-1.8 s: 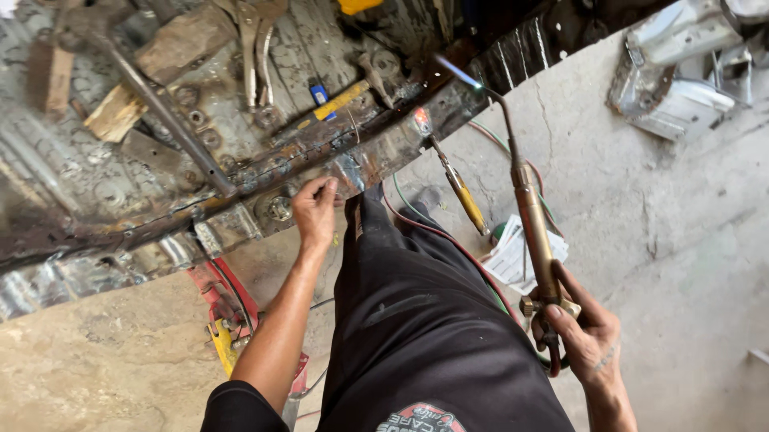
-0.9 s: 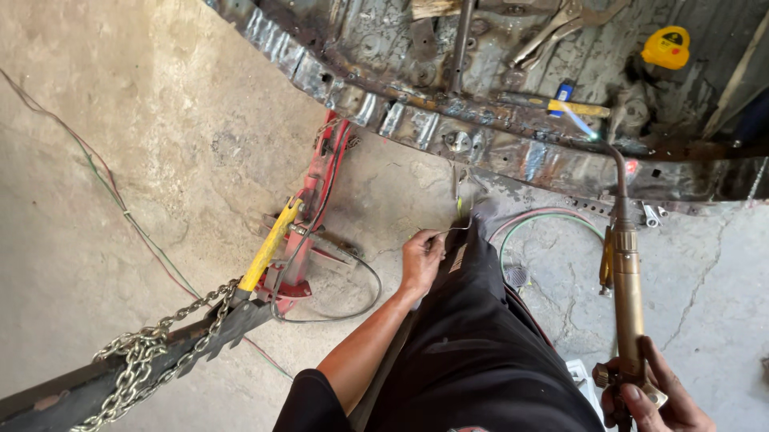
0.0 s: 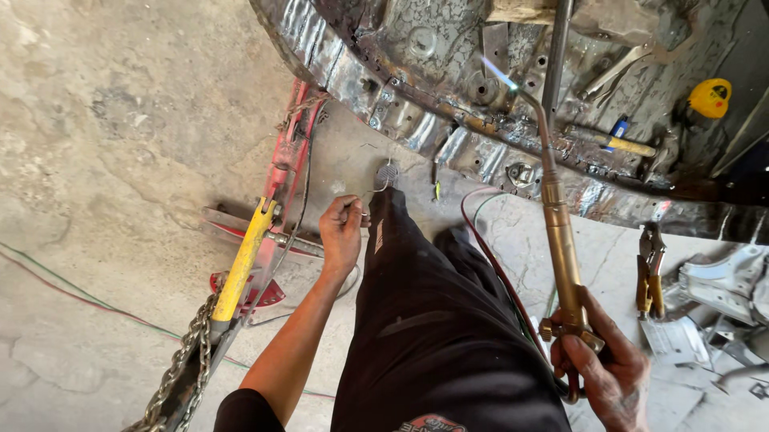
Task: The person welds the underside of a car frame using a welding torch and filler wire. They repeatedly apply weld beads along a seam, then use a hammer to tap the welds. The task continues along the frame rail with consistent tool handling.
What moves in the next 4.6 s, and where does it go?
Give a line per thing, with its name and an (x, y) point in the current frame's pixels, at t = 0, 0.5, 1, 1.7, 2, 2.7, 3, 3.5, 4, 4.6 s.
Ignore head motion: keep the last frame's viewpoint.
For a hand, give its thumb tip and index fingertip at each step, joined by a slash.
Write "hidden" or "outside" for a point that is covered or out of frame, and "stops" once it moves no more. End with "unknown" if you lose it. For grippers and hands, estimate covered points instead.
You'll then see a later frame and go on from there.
brass welding torch: (561, 246) (471, 202) (459, 197) stops
thin filler wire: (384, 187) (381, 166) stops
left hand: (359, 200)/(364, 197) (363, 181)/(371, 181) stops
right hand: (573, 340)/(586, 294) (495, 265)/(497, 230) (478, 254)/(481, 219) (481, 256)/(485, 221) stops

